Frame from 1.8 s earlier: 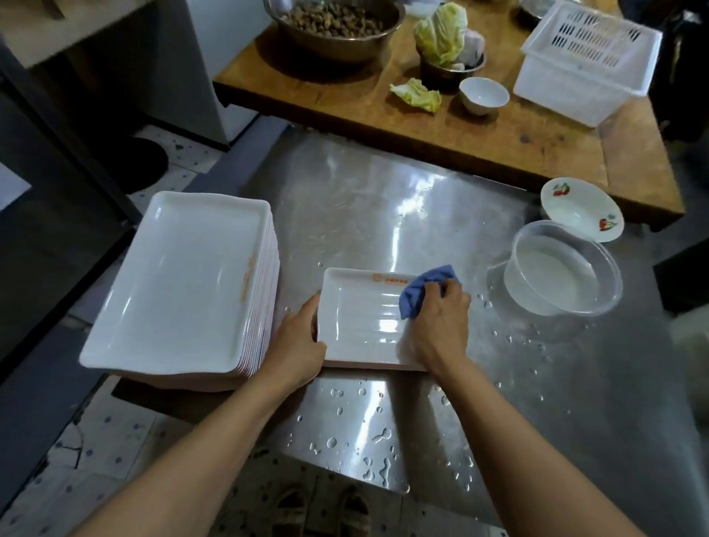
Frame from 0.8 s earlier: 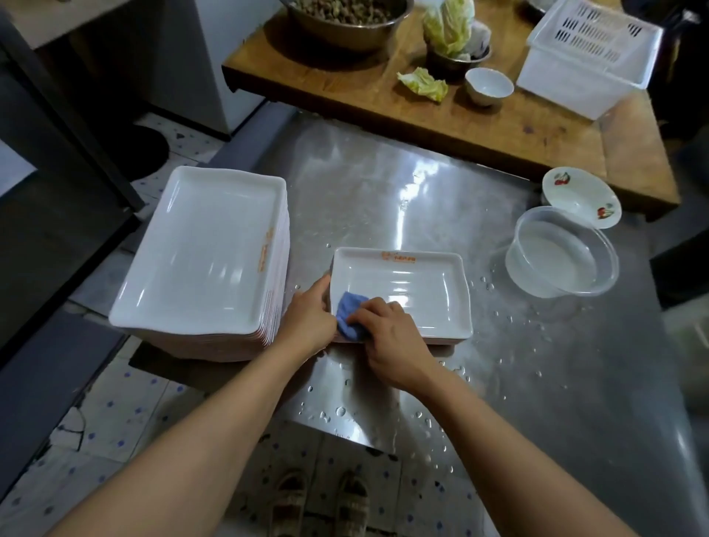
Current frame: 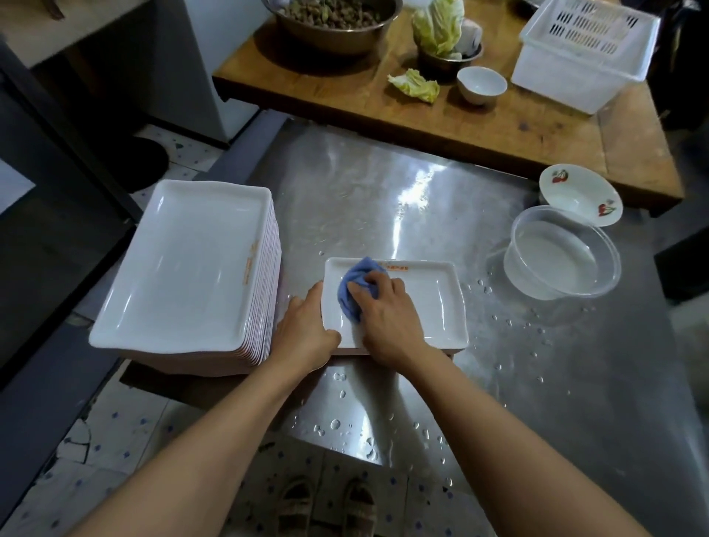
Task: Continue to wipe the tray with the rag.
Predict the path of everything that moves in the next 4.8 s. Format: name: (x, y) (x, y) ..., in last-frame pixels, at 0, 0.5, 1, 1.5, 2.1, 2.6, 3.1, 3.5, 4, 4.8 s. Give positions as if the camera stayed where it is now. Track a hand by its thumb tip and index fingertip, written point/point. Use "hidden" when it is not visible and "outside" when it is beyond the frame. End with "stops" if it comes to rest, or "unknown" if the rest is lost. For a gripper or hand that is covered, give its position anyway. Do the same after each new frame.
blue rag: (359, 286) (443, 319) (490, 349) (515, 375) (567, 357) (524, 128) (610, 181) (640, 323) outside (664, 249)
red and white rectangular tray: (394, 304) (394, 313) (402, 322) (398, 321) (437, 279) (472, 306) (518, 274) (564, 236) (619, 333) (570, 270)
left hand: (334, 335)/(333, 292) (330, 331)/(327, 288) (347, 324)/(339, 287) (381, 366)/(403, 341) (418, 291)/(414, 279) (447, 280)/(447, 250) (480, 232)/(475, 199) (505, 195)/(511, 175) (663, 254)/(602, 114) (537, 258)/(513, 120)
right hand: (368, 316)/(356, 286) (450, 337)/(442, 323) (496, 380)/(493, 371) (525, 377)/(511, 377) (576, 341)/(571, 325) (544, 149)/(531, 59) (658, 160)/outside (622, 297)/outside (708, 376)/outside outside/(682, 140)

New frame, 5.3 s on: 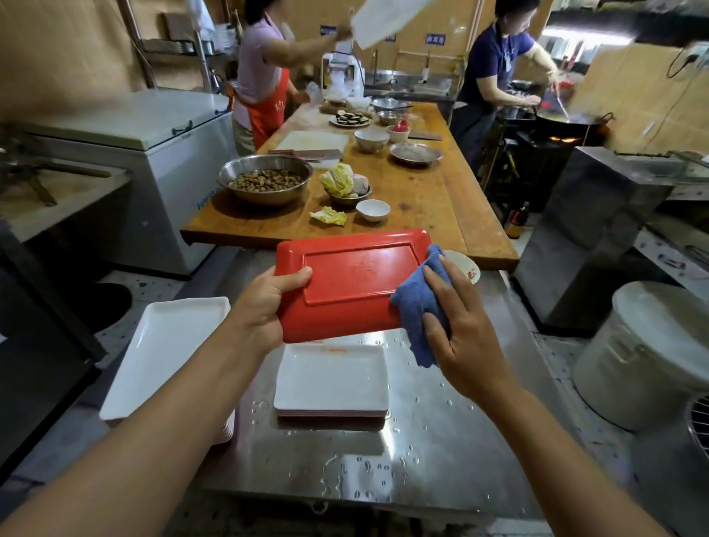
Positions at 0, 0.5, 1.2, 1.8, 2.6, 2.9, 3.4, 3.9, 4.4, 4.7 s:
blue rag: (420, 303) (332, 319) (359, 289) (336, 297) (271, 331) (280, 338) (299, 342) (375, 352) (368, 369) (364, 348)
red and white rectangular tray: (354, 285) (366, 277) (305, 304) (223, 297) (167, 355) (176, 358) (172, 353) stops
left hand: (314, 274)/(316, 259) (310, 267)/(322, 269) (247, 289)/(255, 277) (156, 287)/(161, 270) (160, 412)/(172, 386) (163, 447)/(176, 405) (203, 390)/(188, 389) (284, 387)/(276, 367) (277, 389)/(283, 368) (277, 392)/(286, 365)
right hand: (425, 305)/(424, 261) (329, 328)/(330, 282) (366, 275)/(369, 261) (345, 284)/(341, 281) (274, 318)/(267, 310) (283, 325)/(277, 317) (303, 333)/(297, 326) (365, 358)/(372, 338) (371, 397)/(367, 390) (358, 361)/(361, 349)

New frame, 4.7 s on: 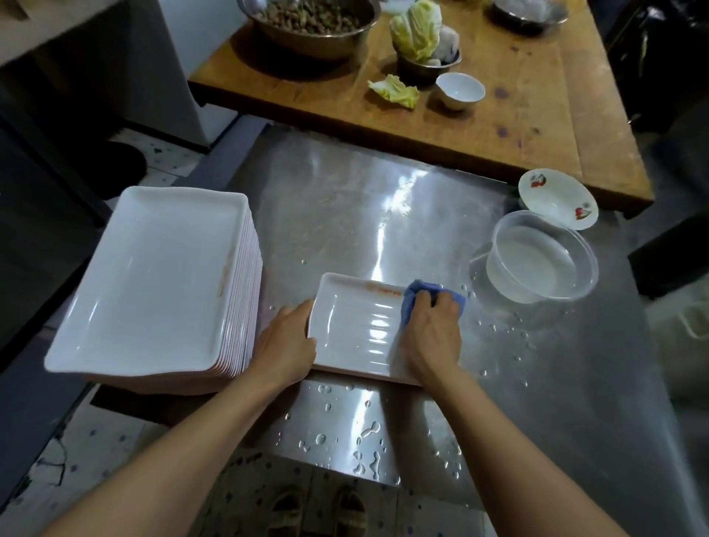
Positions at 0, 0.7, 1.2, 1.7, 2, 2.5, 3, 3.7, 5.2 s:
blue rag: (427, 298) (325, 333) (347, 349) (406, 305) (357, 321) (450, 369) (492, 377) (525, 365) (564, 324)
red and white rectangular tray: (377, 329) (388, 328) (388, 326) (380, 327) (388, 328) (378, 326) (377, 326) (391, 315) (470, 240)
left hand: (307, 336)/(321, 301) (308, 336)/(327, 303) (319, 328)/(324, 297) (315, 330)/(323, 304) (318, 329)/(320, 300) (317, 334)/(318, 309) (401, 380)/(402, 324) (408, 336)/(425, 315) (464, 220)/(456, 173)
right hand: (417, 314)/(421, 296) (328, 350)/(315, 343) (353, 369)/(338, 345) (408, 316)/(407, 300) (367, 344)/(353, 324) (465, 374)/(456, 365) (509, 388)/(494, 372) (539, 377)/(524, 368) (539, 306)/(604, 247)

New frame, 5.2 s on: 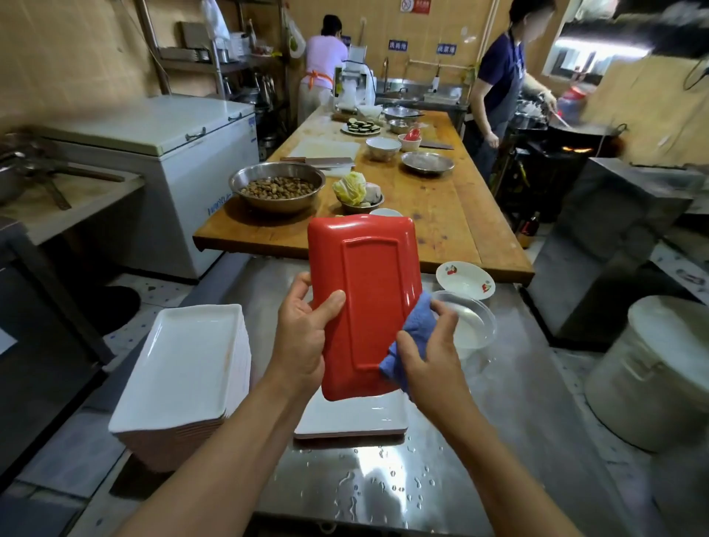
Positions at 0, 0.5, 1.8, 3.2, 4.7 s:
blue rag: (412, 338) (465, 331) (452, 303) (404, 298) (300, 352)
red and white rectangular tray: (367, 306) (399, 323) (380, 312) (328, 299) (184, 369)
left hand: (345, 293)/(336, 274) (378, 295)/(357, 236) (349, 303)/(343, 283) (273, 288)/(287, 280) (149, 438)/(169, 416)
right hand: (398, 330)/(418, 297) (447, 345)/(457, 295) (447, 309)/(444, 265) (398, 295)/(405, 268) (291, 336)/(292, 325)

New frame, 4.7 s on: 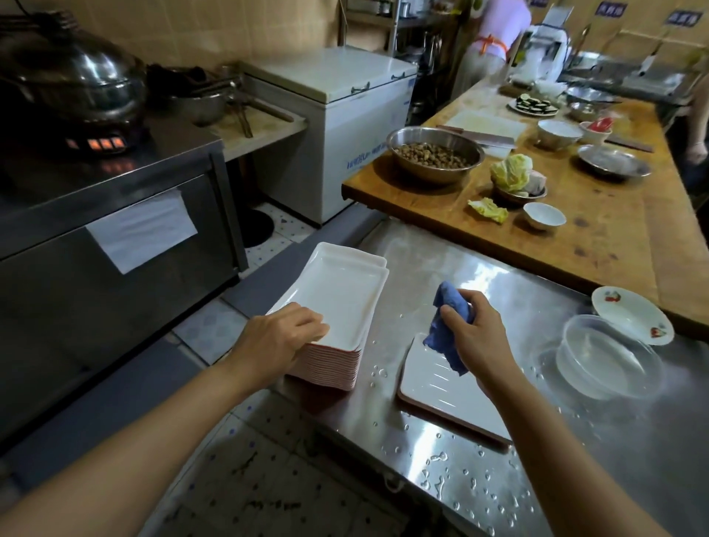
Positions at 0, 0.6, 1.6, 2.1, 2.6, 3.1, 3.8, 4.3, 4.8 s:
blue rag: (448, 323) (453, 338) (496, 391) (481, 370) (420, 357) (420, 389) (488, 378) (479, 413) (540, 432)
left hand: (300, 344)/(320, 333) (330, 365)/(326, 327) (403, 378)/(404, 360) (402, 380)/(414, 351) (404, 380)/(415, 349) (406, 373)/(419, 360) (408, 376)/(416, 357) (405, 375)/(414, 361) (447, 387)/(440, 355)
right hand: (444, 305)/(445, 295) (452, 319)/(452, 310) (487, 404)/(494, 381) (477, 384)/(483, 363) (422, 367)/(418, 345) (423, 411)/(413, 383) (492, 390)/(489, 376) (490, 426)/(472, 410) (558, 450)/(546, 441)

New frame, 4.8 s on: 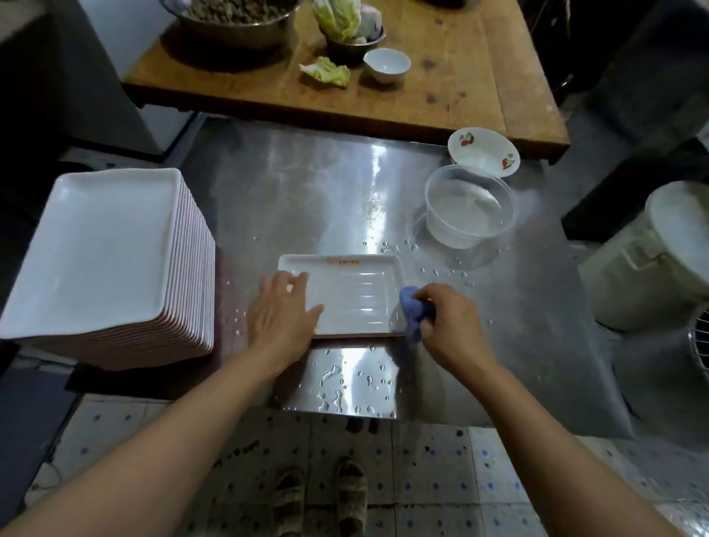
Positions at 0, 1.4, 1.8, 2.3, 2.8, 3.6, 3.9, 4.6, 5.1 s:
blue rag: (413, 310) (458, 289) (443, 169) (304, 115) (391, 181) (507, 225) (442, 135) (479, 133) (444, 177)
red and white rectangular tray: (341, 295) (345, 276) (324, 221) (310, 241) (331, 171) (398, 205) (396, 199) (358, 138) (397, 144)
left hand: (318, 301)/(303, 270) (338, 298)/(350, 282) (288, 206)/(293, 188) (261, 200)/(265, 166) (269, 144)/(261, 116) (375, 166)/(386, 66) (383, 179)/(381, 98) (295, 125)/(287, 81) (324, 111)/(320, 113)
right hand: (432, 321)/(419, 317) (468, 286)/(469, 277) (445, 186)/(454, 152) (313, 138)/(293, 29) (387, 191)/(422, 97) (470, 251)/(486, 154) (419, 178)/(441, 70) (470, 183)/(470, 93) (400, 227)/(420, 154)

